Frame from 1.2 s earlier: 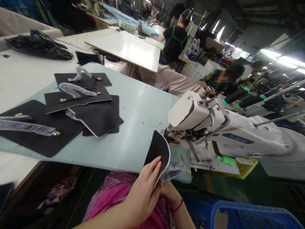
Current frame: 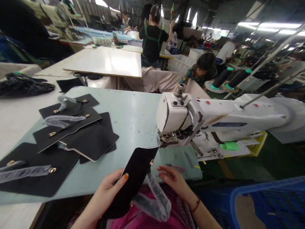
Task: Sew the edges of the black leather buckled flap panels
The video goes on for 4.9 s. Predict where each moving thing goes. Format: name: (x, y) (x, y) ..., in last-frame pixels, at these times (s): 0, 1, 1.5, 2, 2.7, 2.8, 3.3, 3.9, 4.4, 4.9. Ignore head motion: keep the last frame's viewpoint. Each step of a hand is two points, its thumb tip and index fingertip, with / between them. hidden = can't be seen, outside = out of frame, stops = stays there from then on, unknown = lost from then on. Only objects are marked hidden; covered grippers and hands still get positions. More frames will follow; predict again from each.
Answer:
black leather flap panel with gold buckles and wrapped handle: (131, 181) (140, 172) (143, 176) (143, 176) (144, 178) (143, 178) (143, 177) (135, 177) (142, 175) (141, 176)
left hand: (129, 173)/(134, 171) (138, 152)/(136, 153) (144, 156)/(142, 158) (143, 157)/(145, 159) (142, 160)/(146, 160) (141, 160)/(144, 160) (142, 157)/(142, 162) (124, 149)/(127, 155) (151, 151)/(145, 160) (141, 147)/(140, 153)
right hand: (162, 177)/(159, 167) (165, 161)/(163, 158) (163, 160)/(161, 152) (144, 161)/(151, 162) (147, 160)/(152, 167) (148, 160)/(152, 167) (149, 161)/(154, 167) (154, 158)/(157, 164) (154, 159)/(154, 166) (163, 164)/(165, 153)

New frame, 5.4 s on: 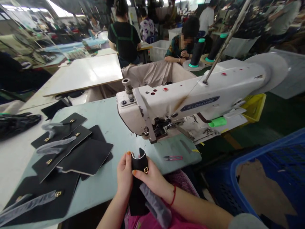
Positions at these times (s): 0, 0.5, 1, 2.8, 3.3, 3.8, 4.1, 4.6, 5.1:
black leather flap panel with gold buckles and wrapped handle: (139, 188) (140, 191) (142, 190) (140, 188) (118, 192) (117, 183) (115, 177) (104, 170) (103, 161)
left hand: (132, 152)/(135, 157) (143, 174)/(147, 171) (143, 193)/(146, 173) (141, 216)/(142, 187) unknown
right hand: (133, 173)/(137, 155) (146, 161)/(143, 154) (148, 147)/(149, 148) (146, 151)/(145, 147) (142, 179)/(142, 159) (124, 171)/(126, 162) (122, 168)/(125, 157) (148, 157)/(150, 150) (141, 151)/(145, 148)

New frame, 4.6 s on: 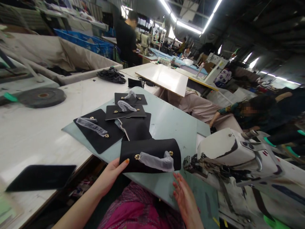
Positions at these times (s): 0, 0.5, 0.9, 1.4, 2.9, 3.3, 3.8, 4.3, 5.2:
black leather flap panel with gold buckles and wrapped handle: (150, 156) (152, 148) (150, 147) (142, 142) (155, 191) (150, 203) (157, 198) (160, 198) (166, 199)
left hand: (129, 160)/(135, 156) (130, 145)/(132, 139) (127, 140)/(128, 134) (124, 137)/(126, 131) (133, 227)/(143, 208) (119, 214)/(136, 215) (147, 188)/(149, 168) (163, 174)/(160, 166) (170, 176)/(170, 170)
right hand: (179, 180)/(179, 175) (181, 170)/(180, 169) (182, 168)/(179, 168) (183, 170)/(180, 171) (221, 222)/(188, 189) (176, 204)/(172, 191) (180, 205)/(171, 198) (188, 201)/(174, 209) (194, 197)/(189, 201)

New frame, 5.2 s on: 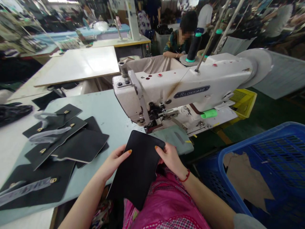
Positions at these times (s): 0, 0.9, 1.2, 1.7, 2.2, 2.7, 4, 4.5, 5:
black leather flap panel with gold buckles and wrapped handle: (136, 169) (135, 162) (139, 159) (141, 159) (139, 160) (100, 147) (131, 116) stops
black leather flap panel with gold buckles and wrapped handle: (82, 147) (82, 147) (82, 147) (82, 147) (82, 147) (82, 147) hidden (93, 163) (106, 165)
left hand: (131, 151)/(134, 145) (139, 137)/(143, 131) (140, 138)/(145, 132) (137, 140)/(141, 132) (115, 175)/(119, 171) (63, 151)/(72, 139) unknown
right hand: (156, 147)/(157, 151) (149, 144)/(150, 146) (149, 146)/(152, 145) (152, 143)/(153, 145) (158, 141)/(154, 147) (141, 153)/(142, 151) (149, 159)/(145, 148) (129, 157)/(133, 159) (132, 149)/(136, 155)

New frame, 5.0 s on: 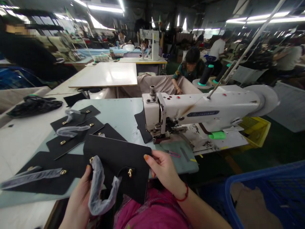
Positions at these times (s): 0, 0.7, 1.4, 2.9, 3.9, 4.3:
black leather flap panel with gold buckles and wrapped handle: (118, 165) (135, 149) (141, 130) (141, 130) (133, 130) (127, 146)
right hand: (145, 155)/(145, 162) (143, 161)/(142, 166) (153, 139)/(150, 147) (151, 139)/(146, 147) (151, 138)/(148, 147) (154, 138)/(155, 149)

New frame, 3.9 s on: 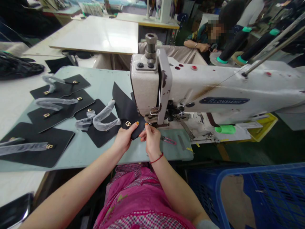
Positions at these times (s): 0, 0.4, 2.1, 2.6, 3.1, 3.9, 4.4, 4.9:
black leather flap panel with gold buckles and wrapped handle: (135, 105) (135, 105) (121, 90) (139, 48) hidden hidden hidden hidden
black leather flap panel with gold buckles and wrapped handle: (126, 111) (118, 128) (119, 132) (119, 133) (120, 132) (115, 141) (117, 134) (117, 132)
pink thread snips: (168, 140) (168, 140) (139, 131) (158, 136) (175, 141) stops
left hand: (139, 123)/(138, 122) (144, 131)/(141, 128) (125, 86)/(127, 94) (125, 123)/(134, 116) unknown
right hand: (147, 123)/(142, 133) (150, 123)/(150, 136) (141, 133)/(141, 137) (166, 140)/(167, 135) (150, 133)/(148, 137) (150, 130)/(151, 139) (150, 131)/(152, 140) (150, 137)/(149, 144)

